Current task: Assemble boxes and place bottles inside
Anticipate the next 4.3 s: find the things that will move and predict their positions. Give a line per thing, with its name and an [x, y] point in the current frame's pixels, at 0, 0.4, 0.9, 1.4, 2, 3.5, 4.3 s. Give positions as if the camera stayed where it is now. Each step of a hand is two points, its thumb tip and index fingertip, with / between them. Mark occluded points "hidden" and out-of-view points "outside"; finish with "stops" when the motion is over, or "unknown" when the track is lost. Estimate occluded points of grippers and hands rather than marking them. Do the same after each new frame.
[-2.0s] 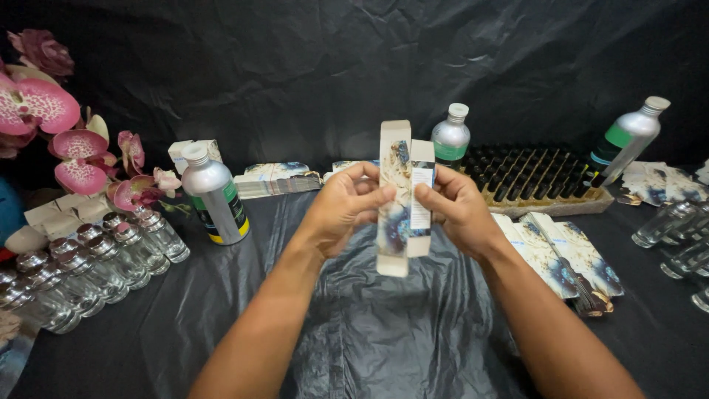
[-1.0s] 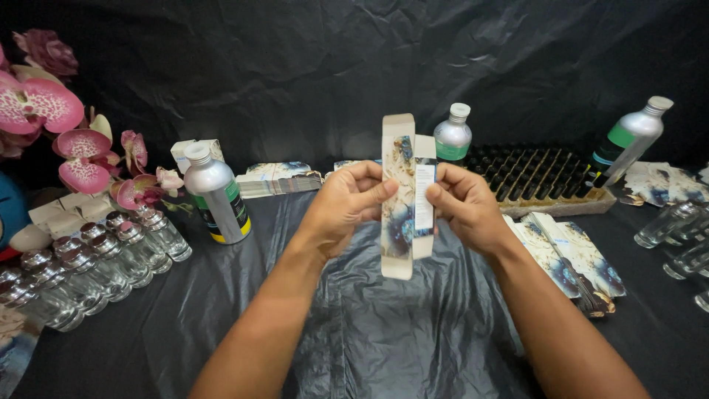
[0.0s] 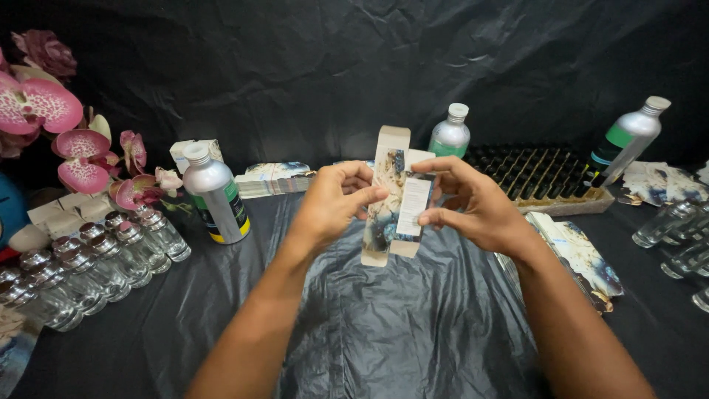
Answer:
printed cream and blue perfume box: [397, 199] [398, 202] [413, 231] [407, 243] [404, 250] [406, 253] [407, 255]
left hand: [388, 192]/[380, 186] [410, 222]/[399, 182] [418, 239]/[411, 206] [412, 254]/[403, 224] [408, 256]/[403, 226] [412, 260]/[406, 229] [414, 262]/[406, 233]
right hand: [420, 220]/[416, 166] [405, 225]/[411, 180] [457, 143]/[429, 160] [407, 188]/[403, 191] [409, 199]/[398, 189] [411, 202]/[402, 195] [412, 214]/[402, 194]

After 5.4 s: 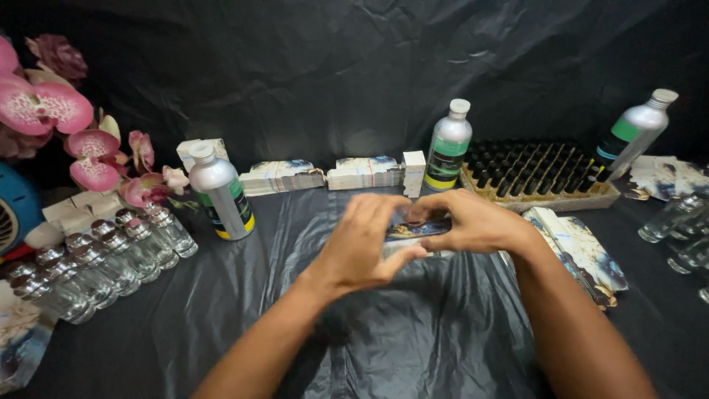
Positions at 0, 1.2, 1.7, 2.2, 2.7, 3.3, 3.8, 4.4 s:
printed cream and blue perfume box: [414, 233] [426, 249] [425, 254] [426, 254] [427, 255] [427, 255] [426, 249] [416, 228]
left hand: [422, 254]/[410, 205] [442, 264]/[428, 230] [446, 267]/[432, 230] [447, 268]/[434, 231] [447, 267]/[434, 230] [447, 268]/[434, 231] [443, 262]/[431, 225] [420, 234]/[402, 184]
right hand: [417, 247]/[413, 224] [421, 197]/[419, 193] [420, 203]/[416, 199] [420, 198]/[421, 198] [419, 203]/[418, 198] [420, 205]/[421, 201] [427, 207]/[419, 193] [436, 174]/[437, 174]

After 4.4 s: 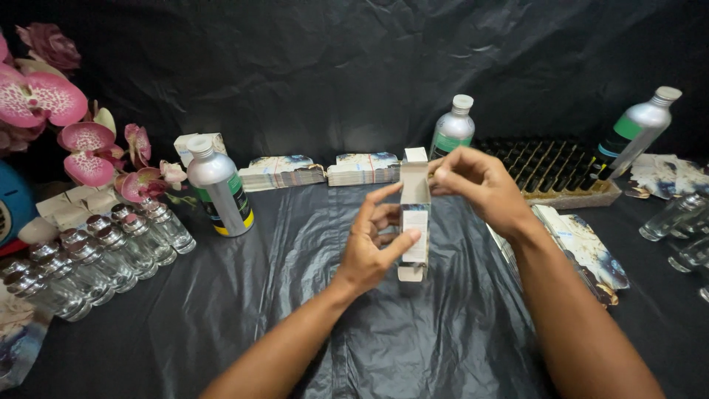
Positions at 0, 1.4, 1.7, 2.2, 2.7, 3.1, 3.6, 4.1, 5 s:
printed cream and blue perfume box: [414, 228] [408, 236] [408, 236] [406, 236] [404, 213] [434, 216] [460, 216] [465, 224] [457, 224]
small black-capped perfume vial: hidden hidden hidden hidden hidden hidden hidden [507, 187] [477, 187]
left hand: [418, 235]/[400, 184] [410, 229]/[391, 198] [410, 230]/[396, 187] [410, 225]/[403, 194] [384, 207]/[357, 181] [438, 246]/[427, 204] [469, 231]/[452, 204] [472, 242]/[460, 210] [465, 234]/[456, 199]
right hand: [434, 174]/[435, 174] [416, 194]/[413, 188] [415, 198]/[415, 193] [415, 203]/[415, 200] [420, 222]/[421, 180] [420, 216]/[433, 155] [514, 172]/[511, 165] [509, 195]/[503, 186] [492, 176]/[490, 168]

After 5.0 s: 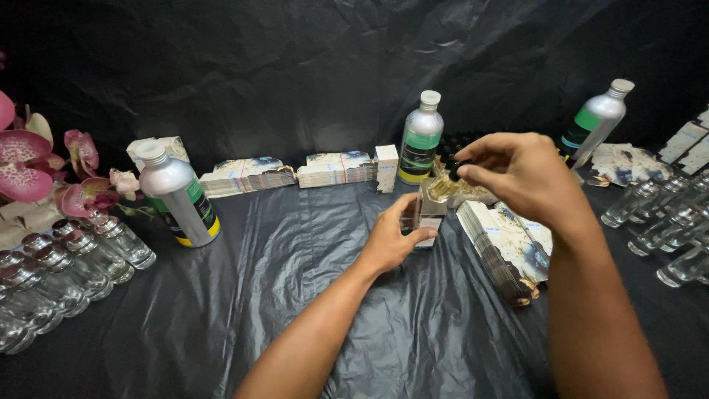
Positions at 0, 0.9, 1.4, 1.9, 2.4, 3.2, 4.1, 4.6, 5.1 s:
left hand: [437, 229]/[427, 195] [435, 234]/[428, 197] [437, 234]/[429, 198] [435, 232]/[412, 191] [434, 228]/[426, 196] [427, 220]/[430, 208] [435, 228]/[421, 201] [433, 227]/[433, 203] [434, 226]/[435, 202]
right hand: [459, 172]/[457, 163] [433, 211]/[427, 209] [433, 216]/[423, 216] [444, 191]/[455, 185] [436, 224]/[437, 197] [454, 202]/[445, 194] [439, 213]/[445, 207] stops

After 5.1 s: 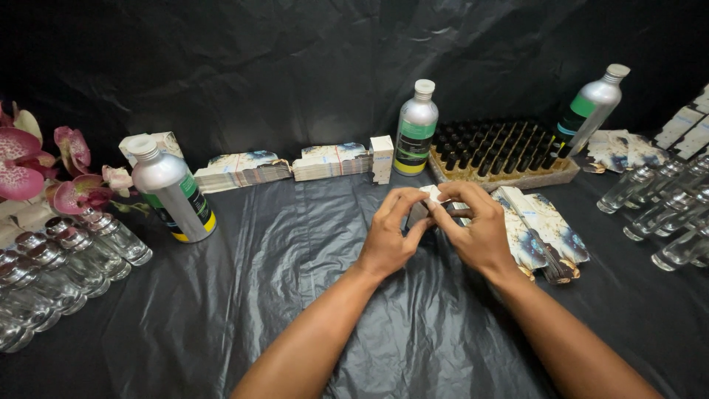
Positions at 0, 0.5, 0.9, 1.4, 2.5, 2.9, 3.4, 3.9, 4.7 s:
printed cream and blue perfume box: [425, 212] [426, 212] [419, 207] [369, 179] [355, 162] [353, 161] [354, 162] [343, 157] [343, 157]
left hand: [429, 218]/[429, 194] [425, 216]/[431, 198] [424, 221]/[417, 193] [368, 187]/[360, 158] [353, 178]/[346, 139] [353, 179]/[342, 139] [357, 182]/[334, 146] [356, 163]/[345, 153] [512, 242]/[514, 231]
right hand: [432, 203]/[441, 200] [427, 210]/[432, 202] [427, 213]/[425, 198] [408, 230]/[402, 205] [378, 181]/[381, 137] [377, 182]/[380, 137] [380, 184]/[386, 134] [403, 163]/[407, 140] [511, 216]/[535, 207]

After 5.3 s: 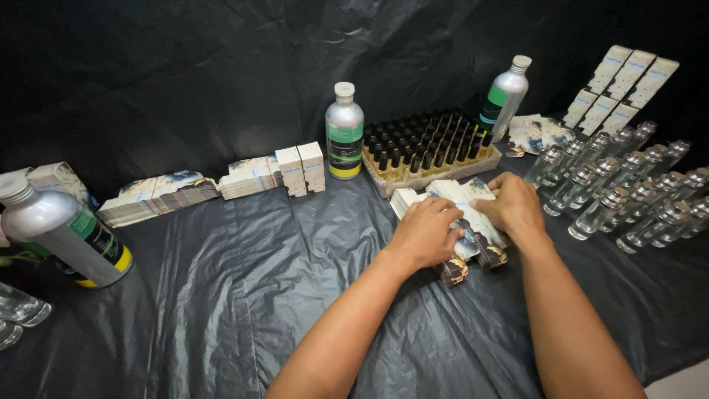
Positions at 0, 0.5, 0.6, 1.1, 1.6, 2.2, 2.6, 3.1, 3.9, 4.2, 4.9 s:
printed cream and blue perfume box: [475, 215] [424, 159] [377, 162] [253, 196] [263, 203] [283, 202] [275, 197] [282, 204] [280, 205] stops
left hand: [460, 231]/[462, 218] [422, 158]/[418, 155] [395, 149]/[395, 144] [308, 198]/[303, 164] [315, 210]/[308, 181] [304, 194]/[298, 203] [298, 191]/[295, 195] [295, 190]/[300, 189] [301, 196]/[298, 201] [298, 197]/[291, 206] [301, 195]/[301, 196]
right hand: [475, 204]/[492, 190] [423, 147]/[424, 123] [389, 146]/[387, 126] [292, 185]/[289, 159] [306, 192]/[317, 159] [320, 198]/[338, 195] [322, 195]/[324, 197] [328, 193]/[318, 204] [331, 193]/[326, 207] [328, 193]/[327, 211] [318, 202]/[324, 160]

